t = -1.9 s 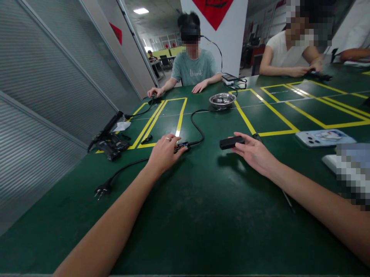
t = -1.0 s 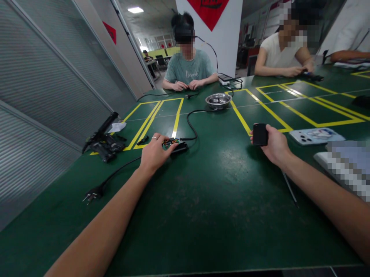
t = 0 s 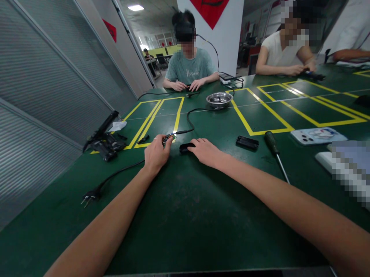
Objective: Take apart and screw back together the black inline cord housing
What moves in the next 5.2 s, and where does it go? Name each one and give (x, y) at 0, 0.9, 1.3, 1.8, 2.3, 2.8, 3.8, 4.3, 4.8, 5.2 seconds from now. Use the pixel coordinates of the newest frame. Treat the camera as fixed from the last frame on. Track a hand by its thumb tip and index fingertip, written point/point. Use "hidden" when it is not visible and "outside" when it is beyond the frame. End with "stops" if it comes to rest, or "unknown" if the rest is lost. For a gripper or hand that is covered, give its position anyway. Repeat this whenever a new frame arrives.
black power cord with inline circuit board: (168, 138) (200, 154) (217, 170) (217, 174) (216, 173) stops
black housing cover: (247, 143) (247, 143) (247, 143) (247, 143) (247, 143) (247, 143) (248, 144) (247, 145) (251, 134) (229, 161)
black housing base: (187, 148) (219, 174) (220, 175) (217, 179) (216, 178) stops
left hand: (172, 139)/(166, 138) (198, 157)/(196, 152) (214, 184)/(217, 164) (212, 183)/(219, 172) (203, 175)/(200, 176) (205, 175)/(201, 177) (213, 185)/(215, 169) (215, 186)/(213, 171) (201, 178)/(199, 177) (201, 178)/(201, 178)
right hand: (196, 151)/(188, 149) (230, 169)/(223, 157) (235, 168)/(229, 165) (233, 173)/(228, 173) (233, 173)/(228, 171) (232, 173)/(228, 171) (251, 149)/(252, 139) (251, 149)/(252, 139) (256, 137)/(265, 119) (236, 169)/(227, 149)

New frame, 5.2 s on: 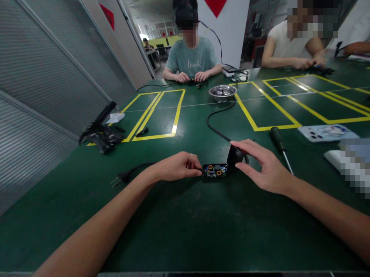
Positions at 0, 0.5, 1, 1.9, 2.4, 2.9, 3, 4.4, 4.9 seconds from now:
black housing cover: (235, 157) (237, 157) (227, 161) (222, 168) (224, 166) stops
green-handled screwdriver: (283, 151) (283, 151) (283, 151) (284, 153) (288, 128) (328, 113) (312, 116) (280, 132) (278, 133)
small black screw: (254, 140) (254, 140) (254, 140) (254, 140) (254, 140) (254, 140) (256, 140) (229, 160) (228, 162)
left hand: (202, 174)/(202, 174) (202, 175)/(201, 175) (201, 175)/(201, 175) (225, 187)/(228, 159) (221, 183)/(230, 172) stops
right hand: (240, 165)/(231, 143) (238, 165)/(229, 142) (231, 172)/(221, 150) (266, 137)/(277, 135) (285, 115)/(274, 121) (324, 100)/(327, 103) (303, 106)/(306, 108) (271, 127)/(276, 122) (266, 129)/(272, 125)

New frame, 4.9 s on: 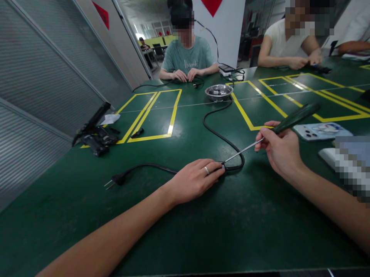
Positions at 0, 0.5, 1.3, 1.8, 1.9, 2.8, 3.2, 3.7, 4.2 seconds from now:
black housing cover: (220, 166) (219, 167) (219, 168) (217, 167) (217, 169) (217, 169) (216, 169) (211, 168) (212, 168)
green-handled screwdriver: (272, 132) (270, 132) (272, 129) (277, 134) (274, 132) (272, 131) (271, 130) (312, 114) (308, 115)
left hand: (217, 181)/(226, 171) (217, 180)/(225, 171) (215, 180)/(222, 168) (216, 180)/(223, 166) (216, 180)/(223, 166) (216, 180)/(222, 166) (217, 182)/(223, 166) (209, 186)/(211, 161) (206, 182)/(206, 164)
right hand: (261, 128)/(266, 124) (262, 126)/(266, 122) (285, 119)/(272, 119) (285, 119)/(279, 121) (297, 118)/(282, 118) unknown

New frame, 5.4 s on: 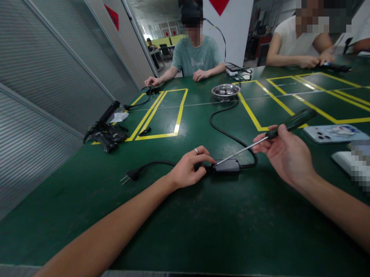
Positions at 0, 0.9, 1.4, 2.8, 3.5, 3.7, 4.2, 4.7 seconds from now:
left hand: (203, 168)/(217, 164) (204, 169)/(217, 166) (209, 172)/(216, 170) (218, 180)/(223, 160) stops
right hand: (280, 126)/(270, 129) (280, 127)/(270, 130) (280, 127)/(270, 130) (274, 133)/(271, 131) (279, 129)/(273, 129) (283, 128)/(275, 127) (276, 130)/(271, 129) (276, 129)/(273, 125)

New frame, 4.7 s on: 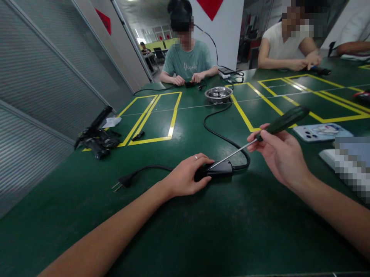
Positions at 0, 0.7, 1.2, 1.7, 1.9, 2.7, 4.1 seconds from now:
black power cord with inline circuit board: (219, 169) (176, 141) (166, 140) (169, 143) (169, 143) (173, 144) (167, 135)
black housing cover: (220, 167) (176, 139) (166, 138) (192, 149) (215, 170) (259, 138) (244, 136)
black housing base: (220, 174) (177, 144) (166, 142) (193, 155) (215, 177) (175, 147) (178, 149)
green-handled screwdriver: (258, 138) (266, 150) (269, 152) (278, 153) stops
left hand: (210, 180)/(215, 164) (177, 149)/(178, 137) (170, 144)/(167, 135) (195, 159)/(193, 145) (218, 184)/(218, 166) (178, 146)/(175, 143) (172, 138)/(165, 131)
right hand: (264, 131)/(261, 127) (254, 142)/(259, 145) (257, 143)/(264, 145) (239, 155)/(233, 139) (226, 181)/(218, 162) (270, 127)/(256, 129) (188, 153)/(184, 145)

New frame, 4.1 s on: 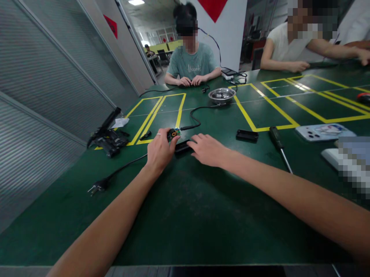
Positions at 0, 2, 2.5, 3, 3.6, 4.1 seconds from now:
black power cord with inline circuit board: (173, 134) (216, 163) (220, 166) stops
black housing base: (184, 147) (226, 173) (222, 172) (221, 174) stops
left hand: (178, 137)/(171, 131) (221, 173)/(214, 159) (218, 180)/(219, 161) (216, 179)/(216, 168) (203, 170)/(206, 171) (203, 172)/(203, 171)
right hand: (193, 152)/(189, 144) (278, 212)/(264, 202) (237, 165)/(226, 164) (239, 169)/(231, 168) (238, 173)/(229, 168) (249, 147)/(247, 138)

